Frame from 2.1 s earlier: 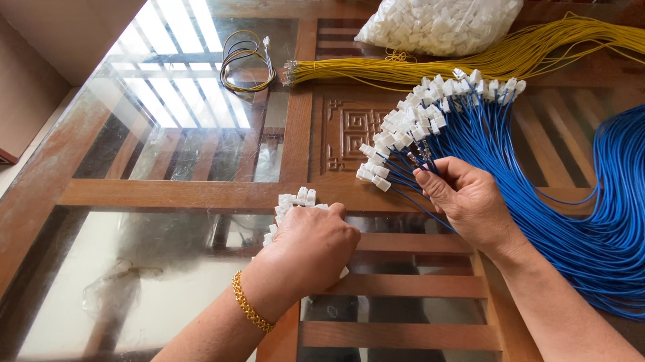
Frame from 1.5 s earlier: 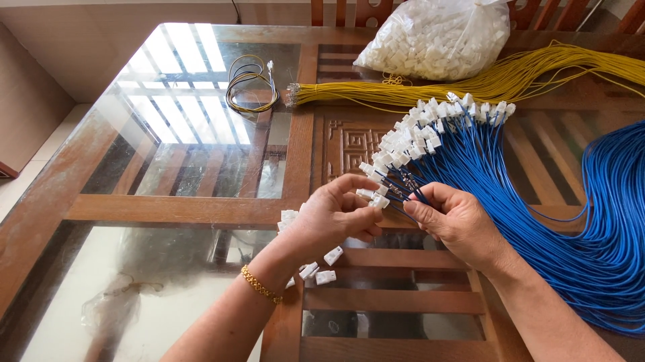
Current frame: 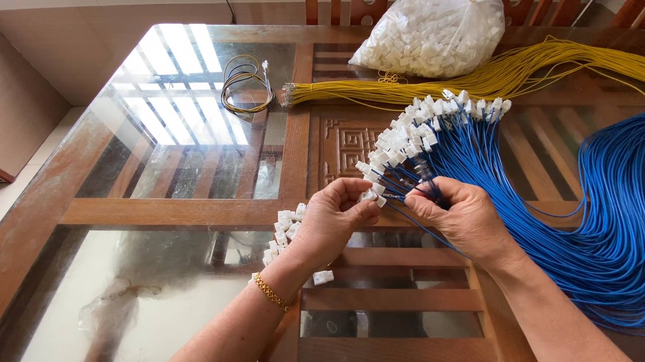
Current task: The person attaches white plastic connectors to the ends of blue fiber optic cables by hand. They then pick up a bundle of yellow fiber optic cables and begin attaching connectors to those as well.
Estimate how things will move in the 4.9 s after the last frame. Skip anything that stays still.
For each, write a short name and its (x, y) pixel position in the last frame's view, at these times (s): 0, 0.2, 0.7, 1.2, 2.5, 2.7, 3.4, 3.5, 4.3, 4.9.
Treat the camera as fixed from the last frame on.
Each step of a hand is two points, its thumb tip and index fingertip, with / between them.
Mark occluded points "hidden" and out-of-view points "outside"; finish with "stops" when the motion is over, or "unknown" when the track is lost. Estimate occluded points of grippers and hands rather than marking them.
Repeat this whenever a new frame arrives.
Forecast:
white plastic connector: (368, 197) (373, 201) (373, 203) (378, 206) (378, 205) (378, 206) (373, 203) stops
left hand: (376, 203)/(371, 187) (383, 209)/(378, 193) (383, 214)/(381, 195) (385, 218)/(385, 198) (381, 212)/(388, 196) (383, 215)/(387, 199) (346, 243)/(348, 223) (342, 271)/(339, 238) (343, 256)/(347, 246) (363, 212)/(359, 203)
right hand: (408, 201)/(414, 200) (404, 205)/(409, 205) (403, 209)/(408, 211) (401, 209)/(404, 213) (397, 212)/(400, 214) (398, 212)/(403, 215) (440, 168)/(435, 166) (432, 173)/(426, 175) (408, 196)/(405, 202) (400, 211)/(402, 221)

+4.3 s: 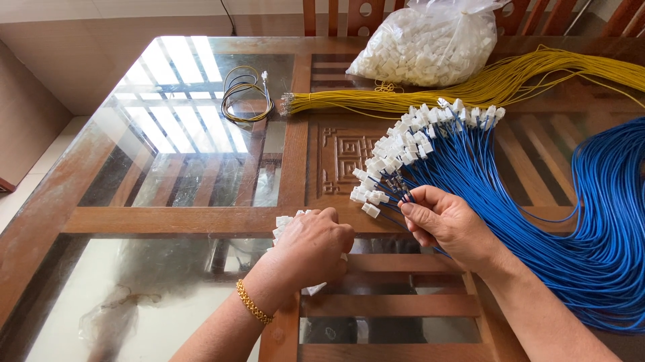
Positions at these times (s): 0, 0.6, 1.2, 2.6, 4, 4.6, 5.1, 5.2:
left hand: (341, 261)/(344, 252) (360, 218)/(356, 209) (371, 207)/(374, 203) (355, 188)/(361, 187) (378, 205)/(377, 202) (322, 228)/(323, 210) (323, 235)/(319, 228) (322, 234)/(318, 228)
right hand: (403, 202)/(401, 208) (396, 217)/(398, 227) (390, 217)/(392, 221) (402, 206)/(405, 209) (397, 211)/(397, 213) (429, 182)/(416, 177) (416, 186)/(414, 185) (410, 189)/(410, 189)

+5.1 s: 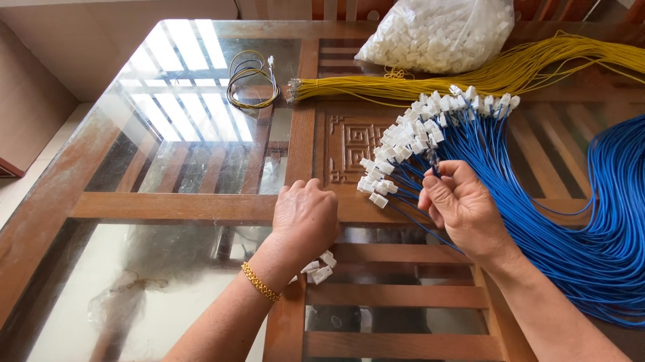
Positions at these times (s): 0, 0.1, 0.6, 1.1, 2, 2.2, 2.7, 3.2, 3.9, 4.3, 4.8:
white plastic connector: hidden hidden hidden hidden hidden hidden hidden hidden (319, 204) (324, 204) (386, 189)
left hand: (329, 224)/(325, 216) (328, 223)/(324, 216) (324, 223)/(324, 222) (384, 188)/(386, 183) (362, 173)/(368, 172) (366, 173)/(368, 179) (377, 181)/(373, 183) (383, 188)/(376, 189) (315, 187)/(309, 170) (325, 210)/(326, 199) (381, 190)/(387, 183)
right hand: (427, 175)/(425, 174) (420, 178)/(420, 178) (409, 189)/(408, 194) (397, 205)/(398, 203) (406, 199)/(405, 206) (409, 199)/(408, 207) (408, 196)/(405, 205) (407, 199)/(406, 207) (443, 168)/(432, 164) (407, 190)/(403, 197) (394, 202)/(394, 210)

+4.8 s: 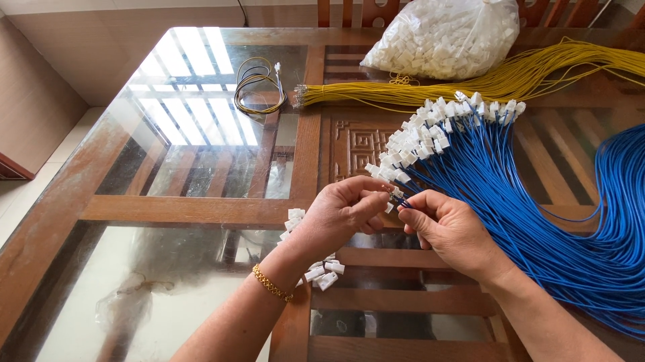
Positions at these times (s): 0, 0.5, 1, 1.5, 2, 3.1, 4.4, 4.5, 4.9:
left hand: (387, 196)/(392, 188) (388, 205)/(390, 196) (383, 197)/(382, 187) (377, 201)/(384, 187) (384, 206)/(380, 183) (388, 191)/(388, 179) (352, 255)/(350, 246) (352, 247)/(353, 232) (373, 209)/(369, 193)
right hand: (400, 208)/(399, 215) (405, 200)/(403, 211) (408, 207)/(409, 211) (411, 209)/(414, 210) (407, 213)/(409, 215) (408, 198)/(399, 211) (404, 207)/(403, 211) (402, 209)/(402, 211) (415, 199)/(411, 204)

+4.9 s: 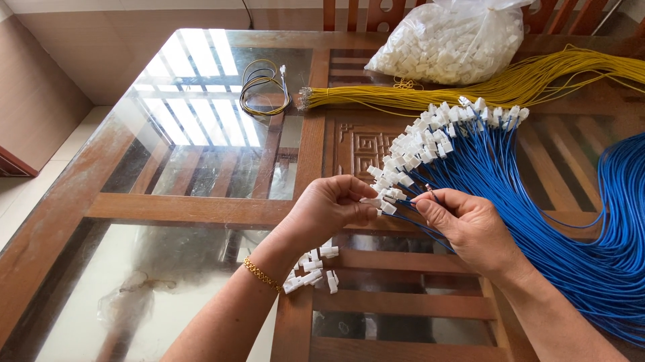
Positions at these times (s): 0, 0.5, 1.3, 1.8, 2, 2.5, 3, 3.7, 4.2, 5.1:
white plastic connector: (372, 202) (379, 202) (383, 206) (389, 207) (388, 200) hidden hidden hidden hidden hidden
white plastic connector: hidden hidden hidden hidden hidden hidden hidden (380, 191) (385, 194) (392, 201)
left hand: (377, 211)/(373, 195) (378, 209)/(377, 195) (391, 217)/(389, 198) (399, 218)/(395, 199) (389, 208)/(391, 187) (342, 267)/(340, 238) (368, 227)/(362, 218) (371, 181)/(375, 181) (373, 181)/(378, 182) (385, 194)/(384, 191)
right hand: (419, 202)/(414, 207) (420, 204)/(421, 206) (410, 215)/(413, 214) (409, 211)/(409, 212) (409, 203)/(407, 202) (436, 186)/(425, 178) (418, 200)/(420, 201) (408, 209)/(410, 212) (413, 207)/(410, 217) (416, 209)/(412, 215)

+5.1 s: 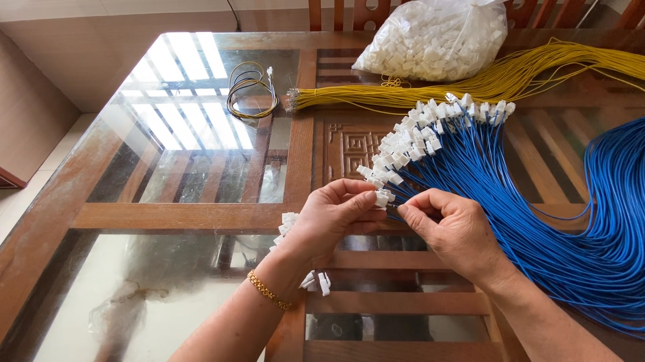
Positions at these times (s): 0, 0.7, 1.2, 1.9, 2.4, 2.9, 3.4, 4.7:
bundle of blue cables: (522, 227) (524, 227) (557, 244) (553, 270) (541, 274) (518, 265) (438, 244) (438, 244)
bundle of yellow cables: (494, 82) (494, 82) (494, 82) (494, 82) (494, 82) (494, 82) (494, 82) (536, 121)
left hand: (373, 193)/(373, 190) (364, 199)/(355, 157) (334, 265)/(336, 234) (291, 230)/(289, 192) (360, 185)/(358, 152) (345, 153)/(334, 141) (329, 157)/(319, 141) (515, 18)/(486, 38)
right hand: (404, 207)/(401, 214) (415, 193)/(420, 173) (454, 163)/(492, 138) (420, 232)/(435, 203) (416, 249)/(413, 216) (354, 205)/(367, 171) (361, 117)/(362, 94) (483, 157)/(500, 117)

